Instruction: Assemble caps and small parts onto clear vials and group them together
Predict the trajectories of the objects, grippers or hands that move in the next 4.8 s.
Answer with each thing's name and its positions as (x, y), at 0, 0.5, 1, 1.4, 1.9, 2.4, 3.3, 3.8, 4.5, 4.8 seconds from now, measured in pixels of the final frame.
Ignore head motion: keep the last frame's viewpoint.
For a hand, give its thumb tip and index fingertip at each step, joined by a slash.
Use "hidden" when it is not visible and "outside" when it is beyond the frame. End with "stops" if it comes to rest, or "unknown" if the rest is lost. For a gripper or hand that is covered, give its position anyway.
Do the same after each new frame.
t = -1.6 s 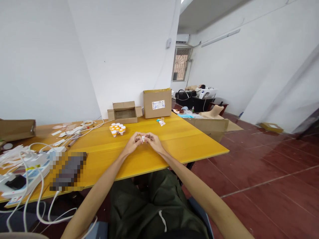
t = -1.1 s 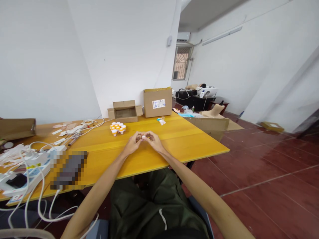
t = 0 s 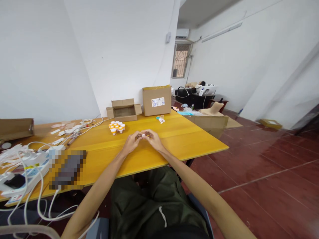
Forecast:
white plastic cap: hidden (133, 137) (137, 140) (141, 142) stops
left hand: (141, 138)/(144, 136) (133, 136)/(132, 131) (138, 143)/(138, 141) (143, 145)/(140, 144) stops
right hand: (142, 136)/(141, 135) (146, 133)/(146, 134) (142, 136)/(142, 137) (140, 139)/(140, 139) (139, 140)/(139, 141) stops

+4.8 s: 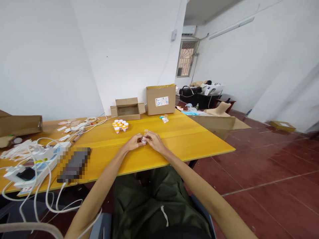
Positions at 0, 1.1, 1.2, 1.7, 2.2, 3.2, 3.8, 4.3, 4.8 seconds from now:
white plastic cap: (144, 141) (144, 142) (144, 141) (143, 140) (143, 140) (142, 136) stops
left hand: (146, 143)/(142, 144) (147, 144)/(143, 144) (147, 144)/(143, 144) (146, 144)/(143, 143) (145, 143)/(145, 142) (144, 140)/(143, 135) stops
right hand: (143, 138)/(143, 141) (143, 139)/(142, 140) (142, 139)/(143, 140) (144, 136)/(143, 139) (145, 135)/(145, 138) (141, 132)/(140, 139) (141, 132)/(139, 137) (142, 134)/(142, 134) (141, 134)/(142, 135)

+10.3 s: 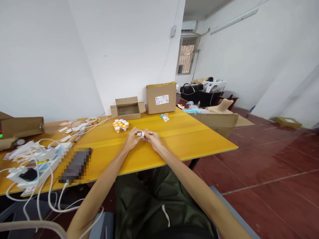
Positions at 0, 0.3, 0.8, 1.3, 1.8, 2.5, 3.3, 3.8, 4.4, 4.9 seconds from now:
right hand: (142, 132)/(143, 135) (142, 132)/(143, 136) (142, 132)/(142, 136) (146, 133)/(144, 130) (142, 136)/(142, 134) stops

